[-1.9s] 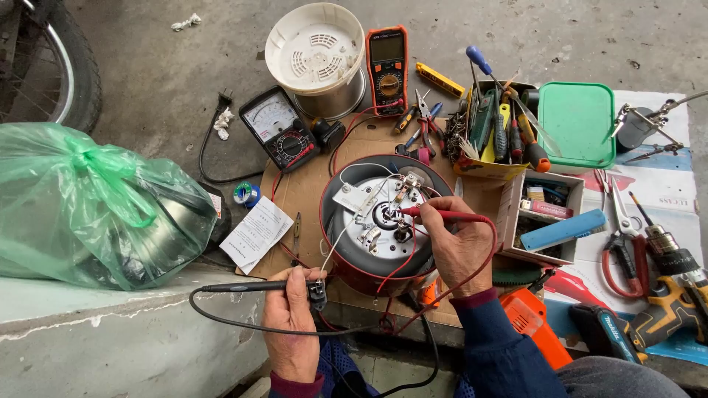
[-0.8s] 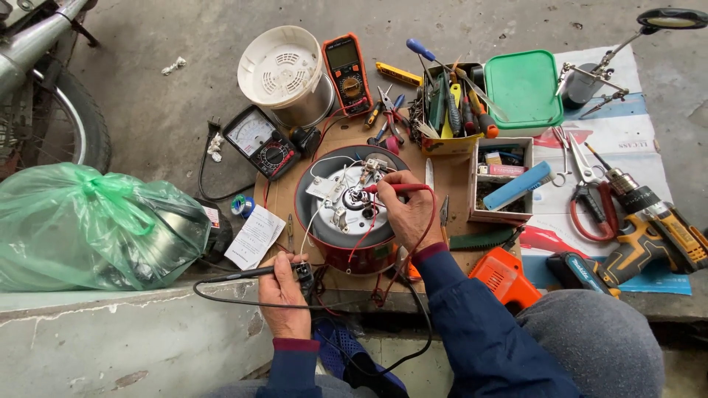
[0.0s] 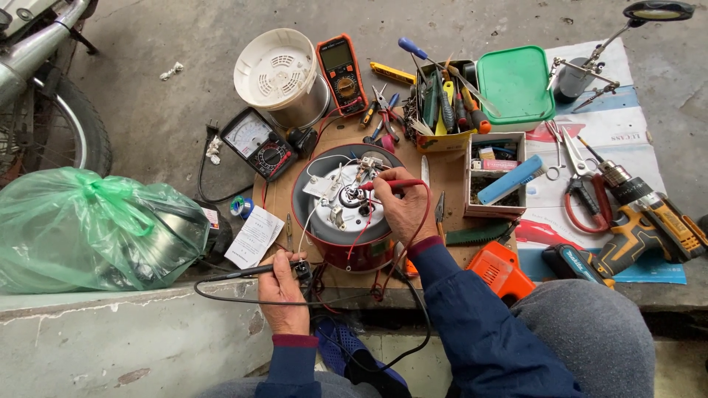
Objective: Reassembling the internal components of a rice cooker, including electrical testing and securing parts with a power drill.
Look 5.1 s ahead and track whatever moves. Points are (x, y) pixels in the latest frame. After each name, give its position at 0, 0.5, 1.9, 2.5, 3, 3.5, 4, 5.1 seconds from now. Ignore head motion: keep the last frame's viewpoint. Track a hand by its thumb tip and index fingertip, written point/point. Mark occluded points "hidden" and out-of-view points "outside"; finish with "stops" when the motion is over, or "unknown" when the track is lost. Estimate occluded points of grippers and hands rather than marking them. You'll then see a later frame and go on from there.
red multimeter probe: (393, 184) (395, 184) (412, 180) (405, 177) (404, 175) (403, 173) (418, 180) (421, 195)
black multimeter probe: (250, 271) (250, 271) (247, 272) (249, 273) (247, 273) (243, 273) (223, 306) (317, 223)
small black power socket with wires: (300, 270) (301, 271) (298, 266) (297, 266) (296, 266) (296, 267) (282, 256) (282, 256)
left hand: (281, 257)/(294, 258) (281, 257)/(295, 259) (281, 257)/(290, 252) (280, 255)/(291, 252) (279, 257)/(290, 252) (277, 257)/(288, 254) (258, 272)/(263, 262) (346, 199)/(345, 194)
right hand: (379, 183)/(377, 185) (379, 183)/(376, 184) (401, 175)/(402, 173) (391, 174)/(393, 173) (391, 172)/(392, 173) (386, 173)/(385, 173) (397, 178)/(398, 166) (395, 187)/(399, 180)

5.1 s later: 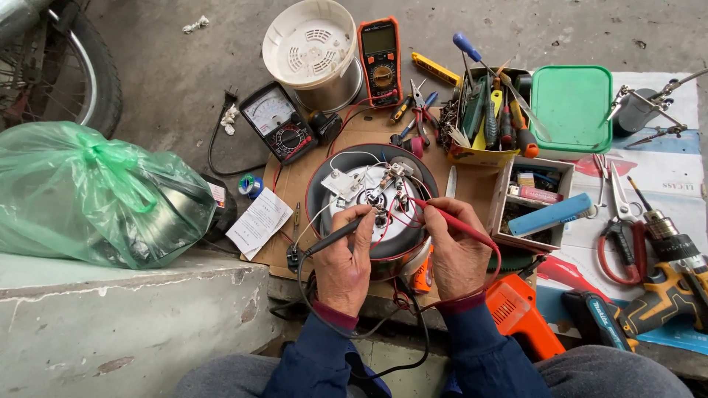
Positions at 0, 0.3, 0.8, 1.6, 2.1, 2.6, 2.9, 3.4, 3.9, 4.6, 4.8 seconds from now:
red multimeter probe: (451, 220) (452, 221) (453, 223) (456, 223) (455, 225) (453, 226) (443, 214) (411, 244) (418, 258) (431, 243) (426, 242)
black multimeter probe: (335, 235) (338, 234) (331, 230) (341, 226) (342, 224) (342, 223) (336, 213) (345, 204) (326, 208) (324, 210) (325, 215)
left hand: (371, 216)/(371, 208) (375, 215)/(374, 211) (370, 216)/(370, 214) (376, 218)/(375, 216) (373, 220)/(372, 217) (371, 221)/(371, 217) (362, 214)/(362, 207) (366, 207)/(365, 205) (348, 206)/(351, 208) (354, 207)/(352, 205) (354, 211)/(352, 207)
right hand: (424, 207)/(430, 200) (424, 208)/(429, 202) (427, 209)/(431, 202) (428, 210)/(432, 203) (433, 218)/(434, 210) (432, 219)/(431, 212) (420, 208)/(419, 201) (397, 245)/(395, 231) (407, 260)/(407, 250) (420, 246)/(415, 233) (415, 244)/(415, 233)

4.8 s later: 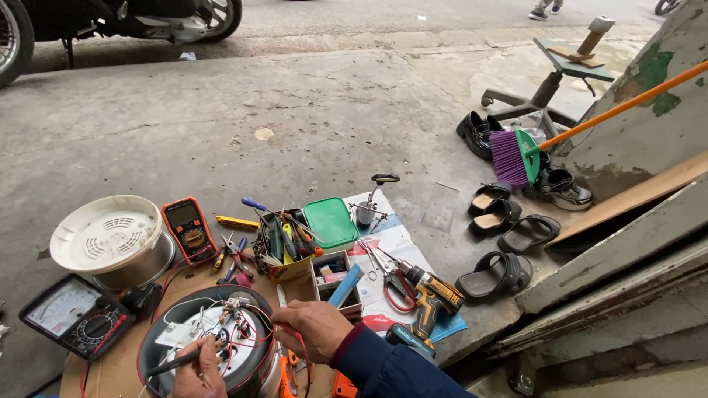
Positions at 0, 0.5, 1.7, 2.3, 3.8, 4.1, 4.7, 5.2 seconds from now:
red multimeter probe: (287, 329) (284, 329) (282, 331) (287, 328) (318, 321) (308, 334) (306, 344) (306, 343)
black multimeter probe: (176, 363) (177, 365) (171, 365) (169, 363) (196, 348) (183, 352) outside outside
left hand: (210, 343)/(207, 342) (209, 347)/(207, 344) (205, 347)/(204, 348) (204, 342)/(203, 345) (230, 327)/(231, 327) (224, 324)/(226, 328) (191, 375)/(203, 359) (178, 380)/(194, 364)
right hand: (278, 334)/(276, 326) (276, 334)/(275, 328) (275, 333)/(275, 332) (278, 333)/(278, 328) (297, 316)/(293, 309) (289, 328)/(291, 316) (283, 344)/(281, 338) (285, 344)/(284, 341)

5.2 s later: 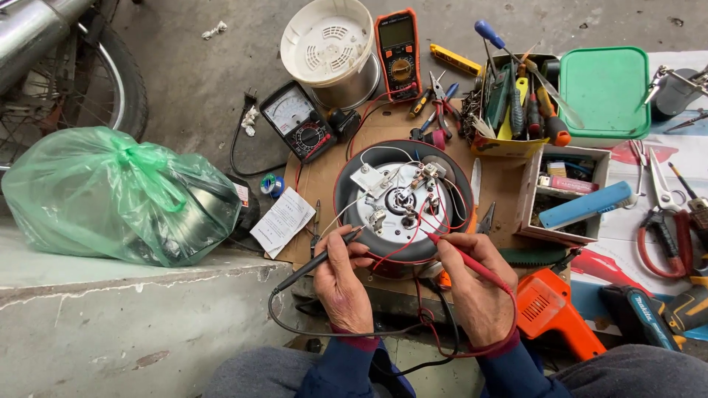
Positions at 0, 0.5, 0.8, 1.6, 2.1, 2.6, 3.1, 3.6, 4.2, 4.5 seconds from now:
black multimeter probe: (315, 262) (315, 260) (319, 258) (317, 258) (318, 258) (321, 256) (325, 253) (324, 259) (324, 267) (302, 285)
left hand: (338, 241)/(354, 229) (334, 237)/(352, 227) (336, 237)/(353, 227) (334, 238)/(350, 228) (333, 237)/(350, 227) (341, 236)/(355, 228) (348, 235)/(360, 226) (350, 236)/(361, 227) (351, 242)/(362, 235) (326, 258)/(329, 235)

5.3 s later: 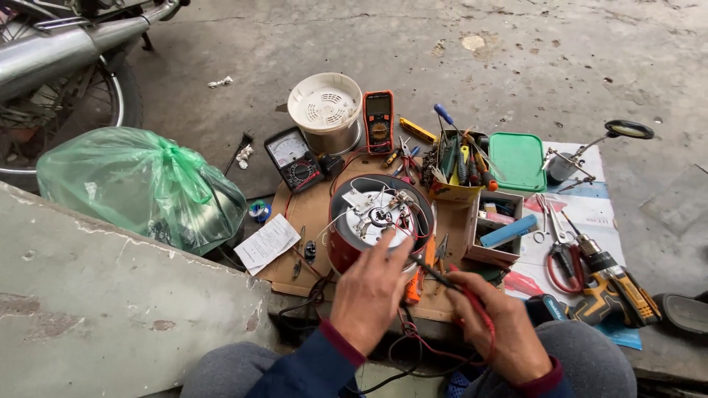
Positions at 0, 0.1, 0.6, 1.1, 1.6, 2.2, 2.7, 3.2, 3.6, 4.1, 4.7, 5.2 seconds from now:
red multimeter probe: (470, 296) (497, 291) (446, 231) hidden hidden hidden hidden hidden hidden hidden hidden hidden
black multimeter probe: (436, 274) (470, 262) (451, 240) hidden hidden hidden hidden hidden hidden hidden hidden hidden
left hand: (401, 276)/(404, 232) (370, 240)/(373, 202) (359, 199)/(359, 193) (364, 196)/(364, 201) (352, 190)/(357, 201) (350, 196)/(353, 202) (351, 194)/(349, 208) (353, 198)/(347, 206) (351, 199)/(349, 209) (362, 194)/(361, 194) (357, 196)/(352, 204) (350, 201)/(345, 207)
right hand: (452, 301)/(446, 279) (481, 286)/(485, 270) (464, 211)/(461, 196) (412, 190)/(409, 183) (410, 192)/(407, 186) (417, 186)/(415, 185) (421, 201)/(419, 201) stops

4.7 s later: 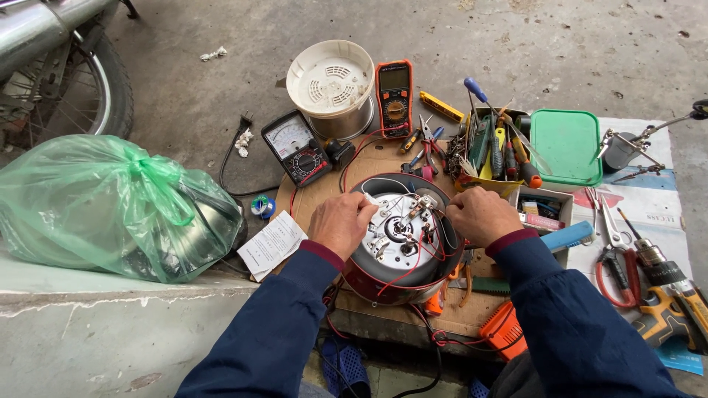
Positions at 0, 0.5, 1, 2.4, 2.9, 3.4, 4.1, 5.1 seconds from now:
left hand: (372, 207)/(365, 215) (364, 215)/(357, 220) (357, 224)/(358, 220) (360, 228)/(364, 224) (363, 226)/(363, 223) (363, 238)/(361, 241) (362, 242)/(364, 242) (360, 244)/(363, 245)
right hand: (450, 210)/(446, 211) (450, 212)/(447, 212) (377, 221)/(377, 214) (378, 213)/(389, 224) (379, 216)/(391, 224) (398, 208)/(398, 199) (392, 216)/(388, 216) (390, 233)/(394, 232)

